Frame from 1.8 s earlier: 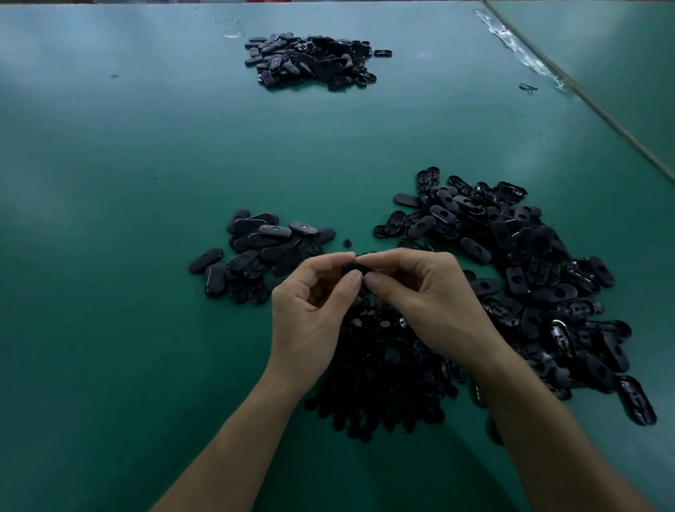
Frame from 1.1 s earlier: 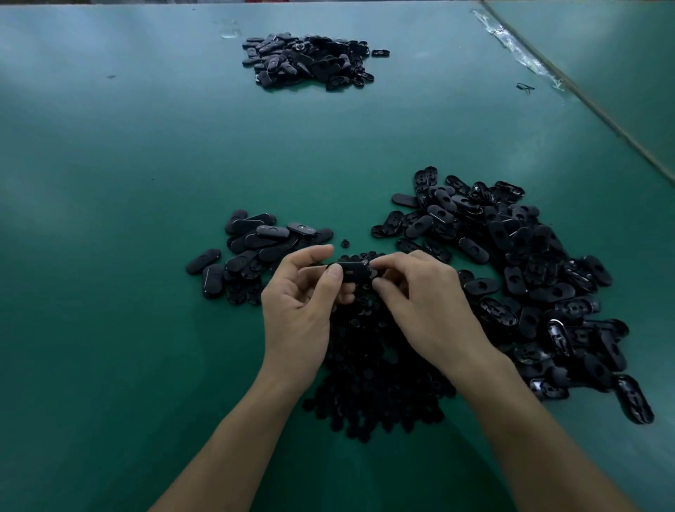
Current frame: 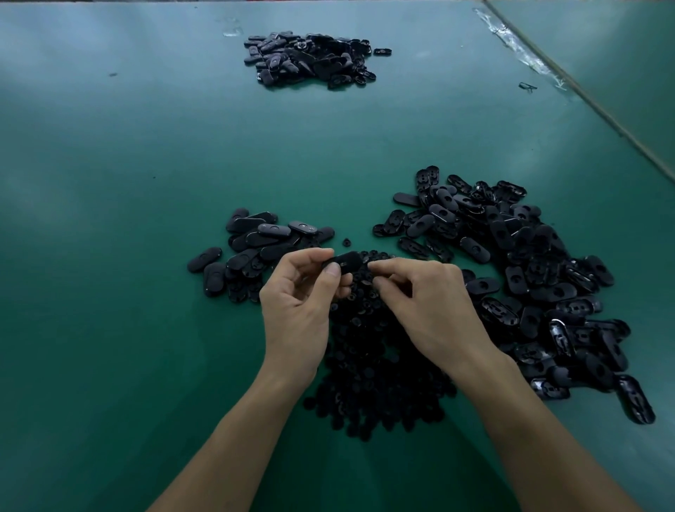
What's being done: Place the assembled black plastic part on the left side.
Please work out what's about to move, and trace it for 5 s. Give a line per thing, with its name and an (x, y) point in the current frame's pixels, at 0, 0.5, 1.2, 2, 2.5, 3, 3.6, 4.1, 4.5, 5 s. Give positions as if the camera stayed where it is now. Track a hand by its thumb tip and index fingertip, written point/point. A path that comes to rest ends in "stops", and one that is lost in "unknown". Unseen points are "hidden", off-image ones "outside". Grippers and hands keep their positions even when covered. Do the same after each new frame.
black oval plastic part: (345, 263) (354, 265) (353, 273) (352, 274) (344, 272) (358, 277) (359, 276) (360, 283) (359, 283) (350, 269)
left hand: (332, 266)/(333, 255) (345, 270)/(343, 259) (355, 280)/(354, 268) (358, 282)/(360, 266) (355, 274)/(352, 258) (364, 284)/(358, 263) (363, 282)/(353, 254) (365, 290)/(349, 272) (366, 288)/(359, 267) (341, 269)/(344, 258)
right hand: (375, 275)/(367, 256) (386, 262)/(377, 256) (367, 276)/(359, 268) (368, 275)/(358, 270) (360, 280)/(350, 265) (373, 277)/(365, 266) (371, 278)/(369, 276) (372, 285)/(372, 281) (371, 288)/(372, 282) (409, 251)/(399, 236)

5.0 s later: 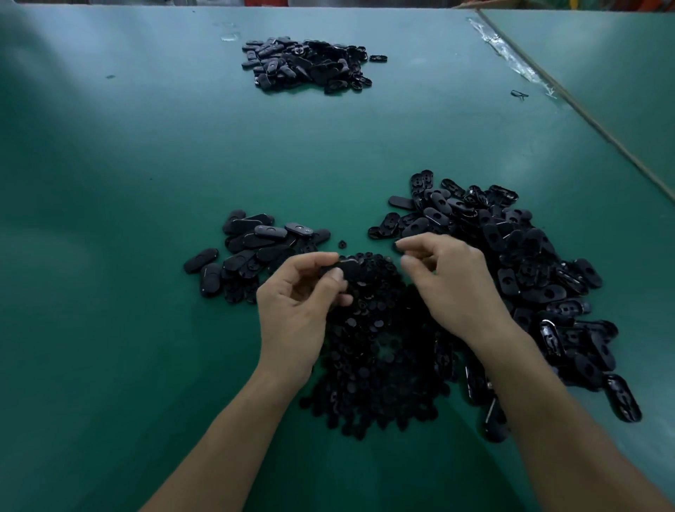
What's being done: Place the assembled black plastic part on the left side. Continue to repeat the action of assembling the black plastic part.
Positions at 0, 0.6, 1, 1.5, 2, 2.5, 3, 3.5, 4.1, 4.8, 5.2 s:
black oval plastic part: (347, 270) (281, 247) stops
black oval plastic part: hidden (409, 245) (360, 273) (363, 277) (354, 272) (350, 268) (356, 269) (355, 276) (354, 272) (341, 273) (356, 277)
left hand: (337, 271)/(341, 260) (314, 267)/(262, 233) (349, 270)/(348, 250) (347, 271)/(354, 266) (335, 268)/(340, 264) (336, 267)/(340, 256) (343, 274)/(343, 264) (349, 280)/(349, 270) (351, 281)/(351, 269) (348, 277)/(347, 263) (359, 286)/(350, 264)
right hand: (404, 253)/(395, 238) (423, 244)/(418, 244) (373, 270)/(365, 279) (363, 281)/(361, 276) (380, 270)/(369, 264) (368, 288)/(362, 282) (379, 268)/(371, 261) (366, 282)/(356, 267) (362, 277)/(362, 276) (356, 283)/(348, 270) (367, 283)/(362, 268)

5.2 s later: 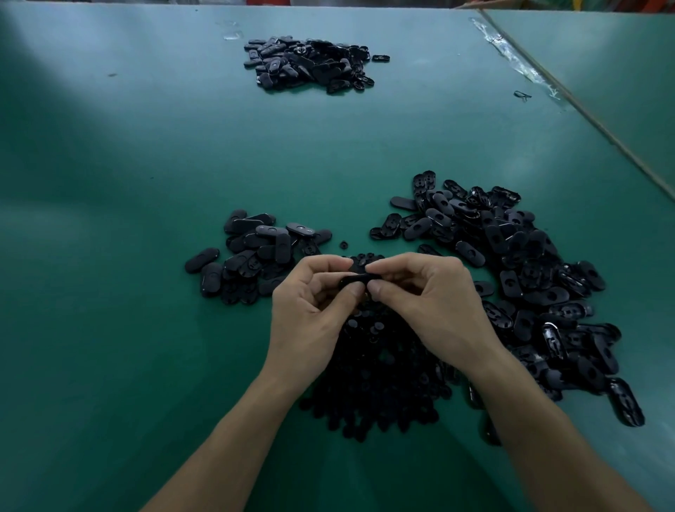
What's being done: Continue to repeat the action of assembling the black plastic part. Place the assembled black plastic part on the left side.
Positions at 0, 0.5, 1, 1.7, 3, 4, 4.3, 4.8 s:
black oval plastic part: (358, 279) (359, 276) (361, 278) (339, 266) (274, 246) stops
black oval plastic part: (428, 250) (428, 250) (428, 250) hidden (353, 273) (335, 271) (327, 273) (328, 269)
left hand: (360, 287)/(352, 265) (362, 284)/(352, 262) (363, 288)/(356, 261) (337, 270)/(338, 255) (344, 270)/(347, 261) (339, 266)/(335, 248) (341, 270)/(322, 240) (341, 270)/(334, 258)
right hand: (369, 285)/(364, 269) (368, 286)/(370, 280) (370, 285)/(372, 282) (394, 253)/(384, 241) (358, 281)/(352, 265) (366, 281)/(357, 262) (367, 289)/(361, 285) (371, 298)/(376, 293)

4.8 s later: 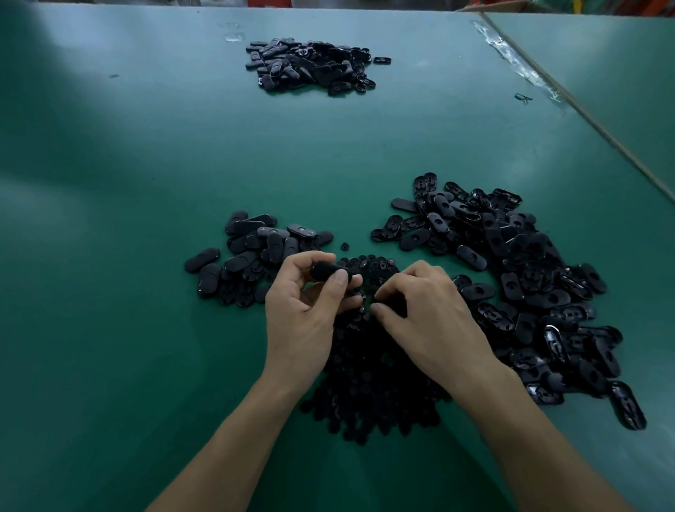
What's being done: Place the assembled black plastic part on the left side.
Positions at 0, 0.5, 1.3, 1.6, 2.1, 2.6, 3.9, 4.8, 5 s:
black oval plastic part: (329, 271) (344, 263) (359, 273) (362, 274) (358, 276) stops
left hand: (342, 272)/(335, 261) (344, 274)/(337, 258) (350, 280)/(353, 265) (352, 283)/(356, 268) (352, 283)/(356, 266) (355, 284)/(359, 267) (366, 295)/(366, 274) stops
right hand: (372, 301)/(377, 295) (374, 279)/(370, 281) (368, 280)/(371, 273) (374, 279)/(366, 263) (373, 273)/(367, 271) (372, 281)/(359, 277) (373, 283)/(363, 281) (371, 284)/(363, 281) (368, 281)/(368, 278)

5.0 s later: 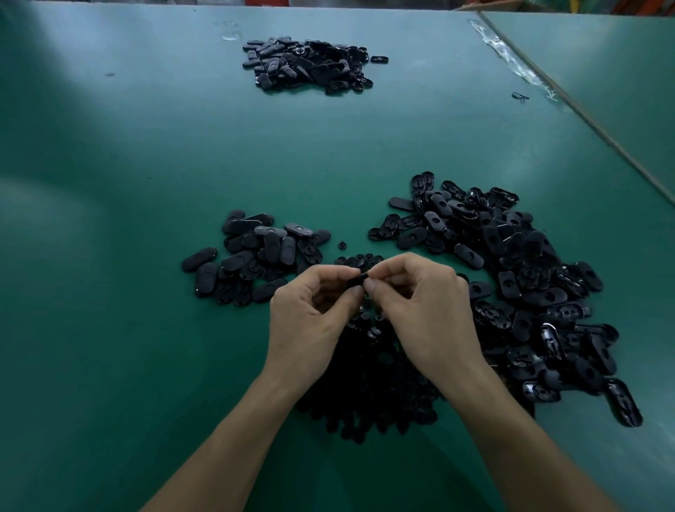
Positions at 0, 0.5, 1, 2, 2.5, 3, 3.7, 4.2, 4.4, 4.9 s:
left hand: (361, 292)/(360, 274) (362, 290)/(358, 273) (360, 291)/(355, 274) (359, 289)/(361, 272) (366, 291)/(361, 277) (365, 294)/(355, 271) (346, 277)/(349, 264) (345, 275)/(349, 261) (349, 279)/(354, 263) (359, 290)/(359, 275)

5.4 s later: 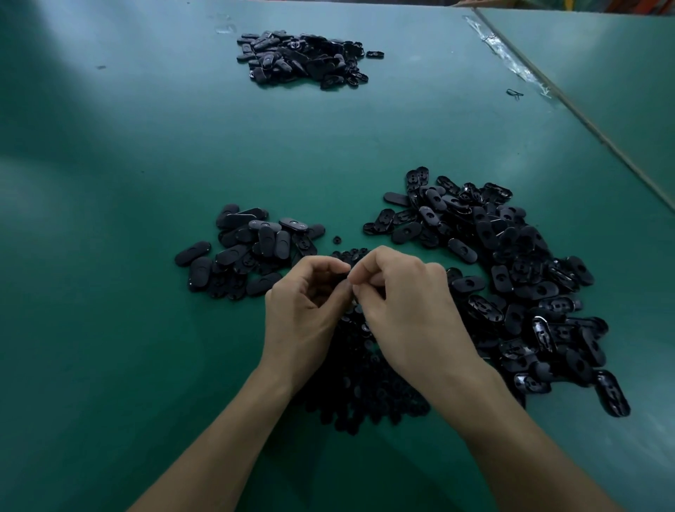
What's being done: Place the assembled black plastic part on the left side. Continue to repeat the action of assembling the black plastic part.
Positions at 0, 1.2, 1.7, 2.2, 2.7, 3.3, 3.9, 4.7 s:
black oval plastic part: (342, 278) (353, 279) (312, 244) (266, 250) stops
black oval plastic part: hidden hidden hidden hidden (385, 230) (341, 264) (333, 253) (335, 256)
left hand: (354, 283)/(350, 272) (358, 284)/(352, 264) (316, 260)/(315, 238) (309, 260)/(259, 229) (332, 264)/(323, 239) (331, 264)/(336, 256) (320, 259)/(323, 248) (325, 260)/(325, 249)
right hand: (356, 275)/(344, 277) (363, 283)/(359, 275) (410, 234)/(405, 208) (396, 235)/(413, 221) (375, 238)/(379, 229) (351, 267)/(349, 262) (351, 284)/(351, 272) (370, 250)/(357, 247)

